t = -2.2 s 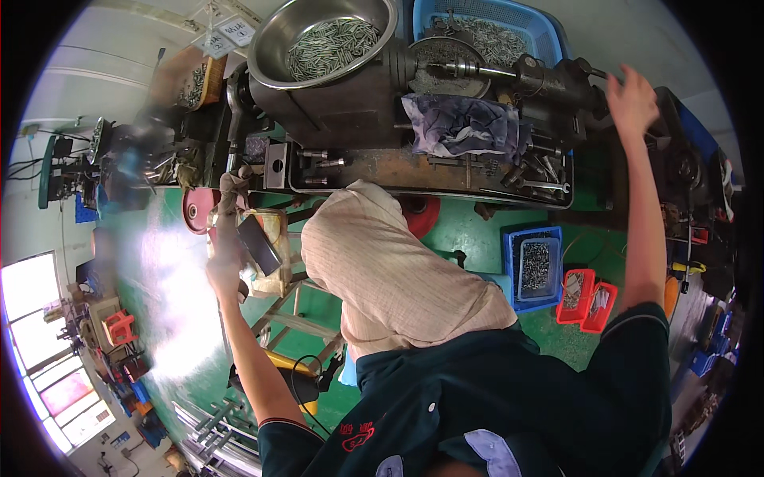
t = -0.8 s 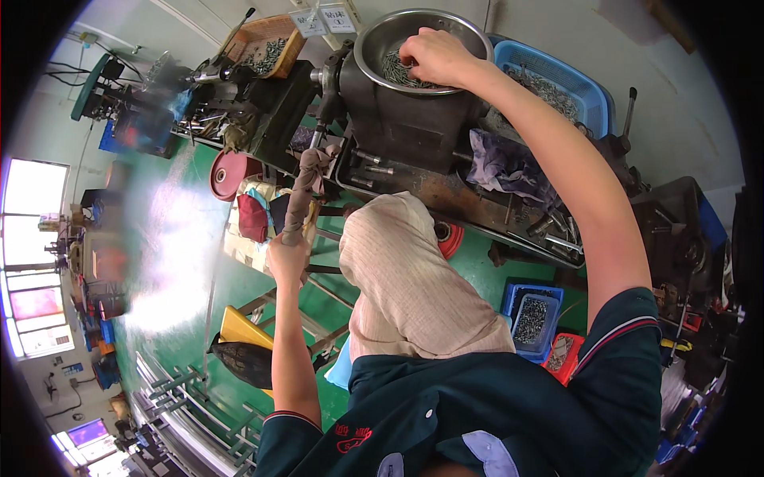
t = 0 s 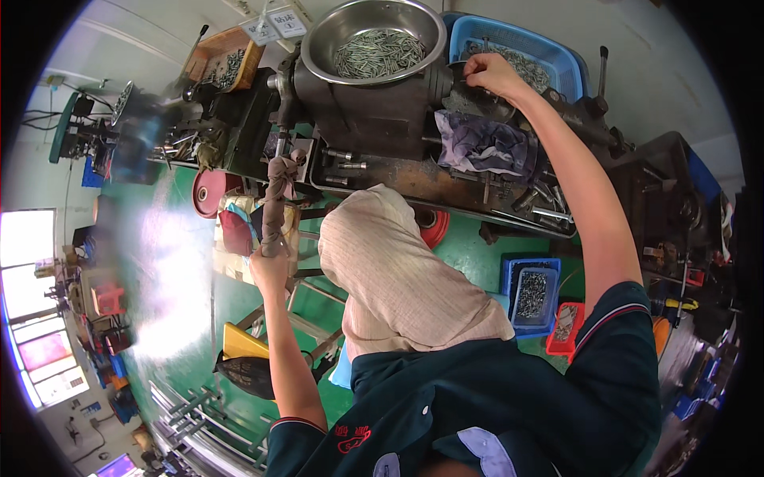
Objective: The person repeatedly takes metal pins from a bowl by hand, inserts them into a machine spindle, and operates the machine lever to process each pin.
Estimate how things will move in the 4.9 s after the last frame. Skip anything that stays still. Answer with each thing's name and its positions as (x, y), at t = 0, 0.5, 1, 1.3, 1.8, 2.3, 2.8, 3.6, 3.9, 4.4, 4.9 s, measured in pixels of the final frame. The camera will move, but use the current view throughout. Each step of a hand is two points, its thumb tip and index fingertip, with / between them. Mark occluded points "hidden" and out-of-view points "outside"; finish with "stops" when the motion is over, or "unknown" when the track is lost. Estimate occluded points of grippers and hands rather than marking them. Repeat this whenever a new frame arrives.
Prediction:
cloth-wrapped clamp lever: (278, 171) (275, 172) (251, 169) (249, 169) (247, 172) (250, 171) (254, 168) (280, 170) stops
metal feed lever with black grip: (603, 73) (603, 73) (603, 73) (602, 74) (621, 134) (621, 135) (623, 118) (602, 72) stops
small metal pin: (463, 78) (452, 81) (452, 83) (450, 86) hidden hidden hidden (454, 82) hidden hidden hidden
left hand: (280, 244)/(273, 246) (280, 245)/(273, 248) (242, 235)/(238, 239) (242, 237)/(238, 239) (242, 239)/(237, 244) (244, 237)/(238, 242) (245, 235)/(239, 239) (282, 243)/(277, 249) stops
right hand: (468, 79)/(467, 75) (459, 86)/(458, 78) (464, 79)/(466, 72) (573, 58)/(583, 59) (634, 155)/(648, 163) (630, 154)/(646, 166) (626, 119)/(638, 114) (464, 86)/(464, 82) (472, 21)/(481, 14) (379, 59)/(381, 49) (471, 48)/(472, 46)

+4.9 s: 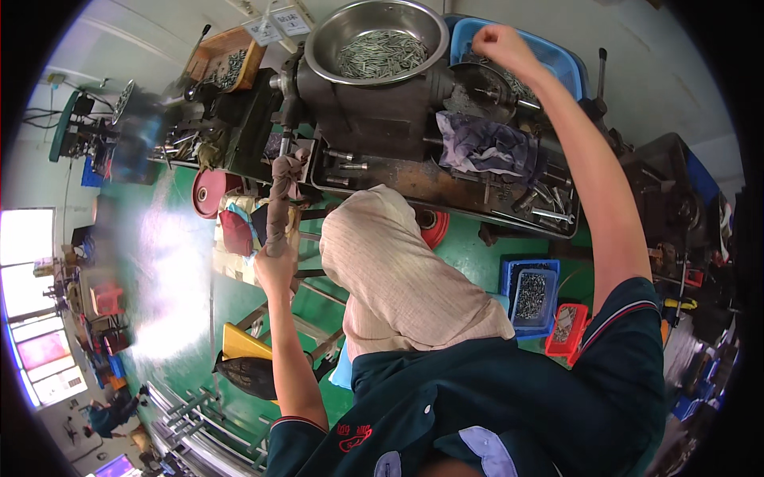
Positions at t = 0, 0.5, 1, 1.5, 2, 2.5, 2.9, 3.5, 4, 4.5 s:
cloth-wrapped clamp lever: (282, 169) (278, 171) (260, 171) (251, 168) (250, 172) (253, 171) (250, 172) (264, 172) (282, 169) (283, 169)
metal feed lever with black grip: (602, 75) (602, 75) (602, 75) (605, 72) (623, 139) (622, 138) (620, 135) (600, 71) stops
small metal pin: (470, 50) (453, 84) (453, 83) (453, 88) hidden hidden hidden (455, 86) hidden hidden
left hand: (286, 244)/(280, 248) (285, 244)/(278, 248) (254, 239)/(247, 242) (243, 235)/(239, 238) (246, 237)/(240, 241) (247, 237)/(242, 239) (245, 238)/(240, 240) (261, 238)/(255, 243) (282, 243)/(275, 246) (278, 244)/(274, 245)
right hand: (475, 49)/(475, 48) (463, 87)/(462, 81) (460, 86)/(462, 78) (578, 62)/(582, 63) (637, 158)/(651, 164) (634, 159)/(650, 172) (630, 155)/(643, 162) (465, 88)/(466, 85) (500, 49)/(508, 44) (369, 63)/(369, 51)

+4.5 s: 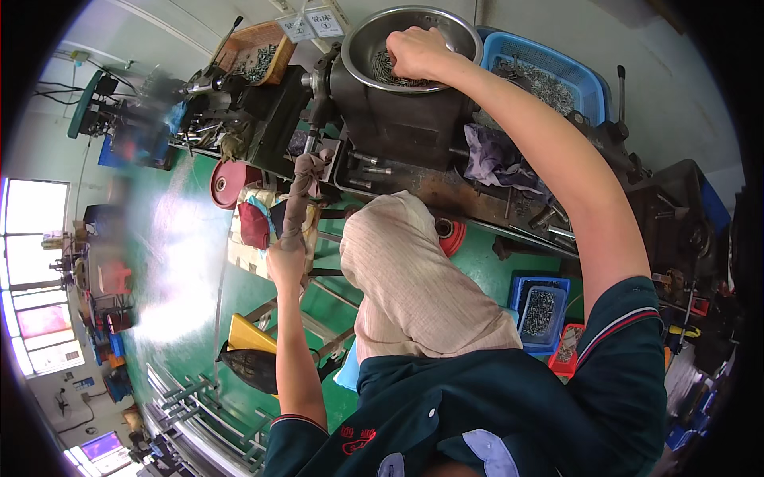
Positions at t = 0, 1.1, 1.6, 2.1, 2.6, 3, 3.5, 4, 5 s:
cloth-wrapped clamp lever: (306, 167) (299, 169) (277, 164) (274, 166) (276, 165) (277, 163) (280, 163) (294, 166) (304, 167)
metal feed lever with black grip: (622, 94) (622, 94) (622, 94) (635, 112) (641, 162) (640, 161) (647, 136) (620, 94) (620, 94)
left hand: (295, 241)/(290, 242) (298, 240)/(291, 242) (262, 229)/(257, 232) (261, 230)/(257, 232) (261, 230)/(257, 233) (263, 230)/(257, 233) (263, 229)/(258, 232) (288, 238)/(281, 240) (296, 239)/(293, 243)
right hand: (400, 70)/(400, 58) (488, 102)/(487, 94) (488, 98)/(492, 91) (624, 98)/(632, 102) (650, 183)/(662, 193) (649, 183)/(662, 193) (621, 117)/(632, 110) (490, 101)/(488, 97) (425, 50)/(427, 46)

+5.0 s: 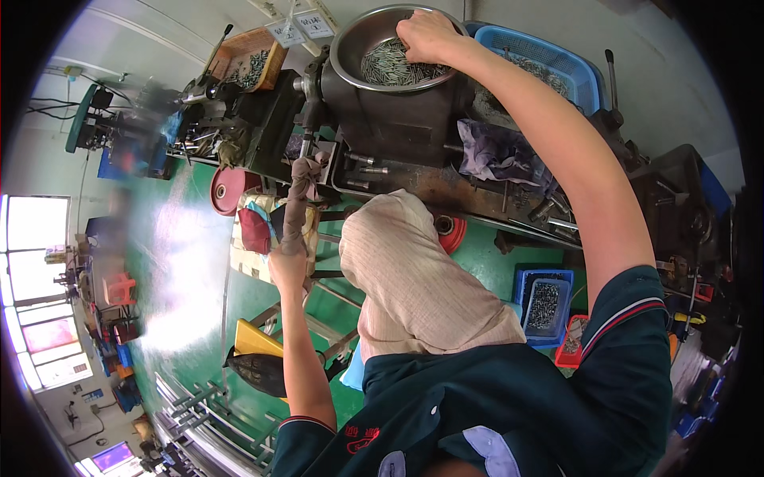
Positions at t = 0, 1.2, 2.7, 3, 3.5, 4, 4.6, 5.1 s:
cloth-wrapped clamp lever: (301, 171) (298, 173) (272, 171) (277, 168) (276, 169) (299, 171) stops
metal feed lever with black grip: (612, 80) (612, 80) (635, 148) (638, 149) (615, 81) stops
left hand: (296, 243)/(294, 247) (301, 241)/(293, 248) (263, 234)/(258, 237) (265, 233)/(259, 237) (265, 234)/(261, 238) (297, 244)/(291, 248) stops
right hand: (413, 47)/(415, 44) (480, 95)/(481, 85) (646, 169)/(660, 179) (647, 170)/(660, 180) (570, 85)/(575, 77) (480, 94)/(482, 91) (434, 38)/(434, 32) (419, 44)/(418, 36)

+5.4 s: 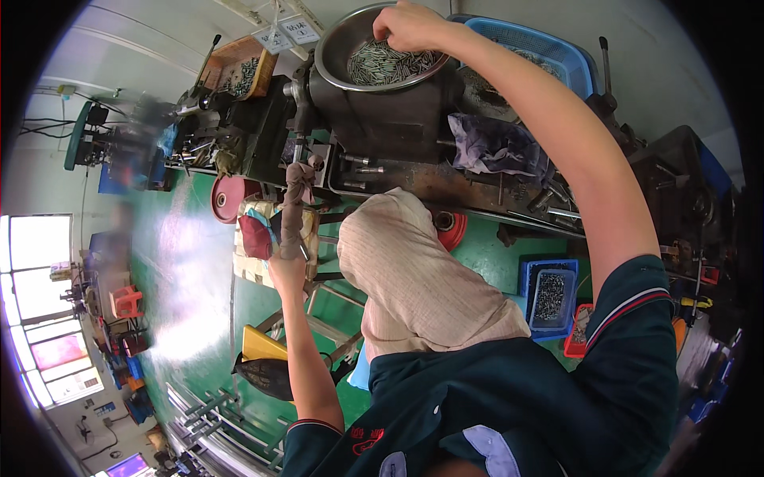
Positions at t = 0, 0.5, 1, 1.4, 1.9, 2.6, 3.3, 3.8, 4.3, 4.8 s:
cloth-wrapped clamp lever: (296, 176) (295, 176) (295, 174) (272, 175) (268, 175) (271, 173) (270, 174) (286, 175) (298, 174) (297, 174)
metal feed lever with black grip: (606, 66) (606, 66) (606, 66) (606, 66) (630, 94) (636, 135) (641, 111) (608, 67) stops
left hand: (297, 246)/(292, 251) (297, 246)/(292, 253) (299, 246)/(293, 252) (265, 240)/(259, 241) (266, 237)/(262, 241) (265, 239)/(259, 243) (264, 239)/(260, 241) (287, 246)/(280, 248) (299, 247)/(294, 252) (297, 248)/(293, 251)
right hand: (401, 38)/(391, 33) (477, 83)/(473, 75) (473, 90)/(471, 80) (473, 83)/(473, 75) (624, 82)/(632, 85) (644, 153)/(656, 167) (610, 89)/(618, 81) (475, 90)/(475, 85) (483, 20)/(484, 14) (405, 49)/(407, 42)

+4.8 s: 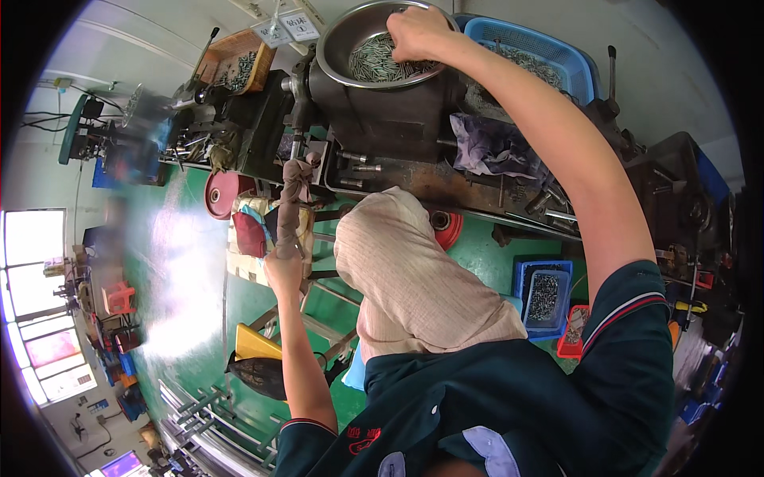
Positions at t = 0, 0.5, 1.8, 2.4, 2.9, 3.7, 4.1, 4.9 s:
cloth-wrapped clamp lever: (292, 172) (286, 176) (260, 174) (265, 172) (266, 170) (271, 175) (297, 170) (299, 171)
metal feed lever with black grip: (612, 73) (612, 73) (612, 73) (634, 137) (633, 138) (609, 69) stops
left hand: (292, 247)/(288, 250) (292, 245)/(287, 250) (258, 237)/(253, 240) (258, 238)/(254, 240) (258, 236)/(252, 239) (269, 240)/(264, 243) (300, 246)/(293, 251) (301, 246)/(296, 251)
right hand: (407, 47)/(409, 40) (478, 76)/(481, 69) (536, 58)/(544, 59) (645, 157)/(659, 166) (642, 157)/(657, 169) (476, 86)/(476, 82) (484, 85)/(484, 80) (401, 51)/(401, 43)

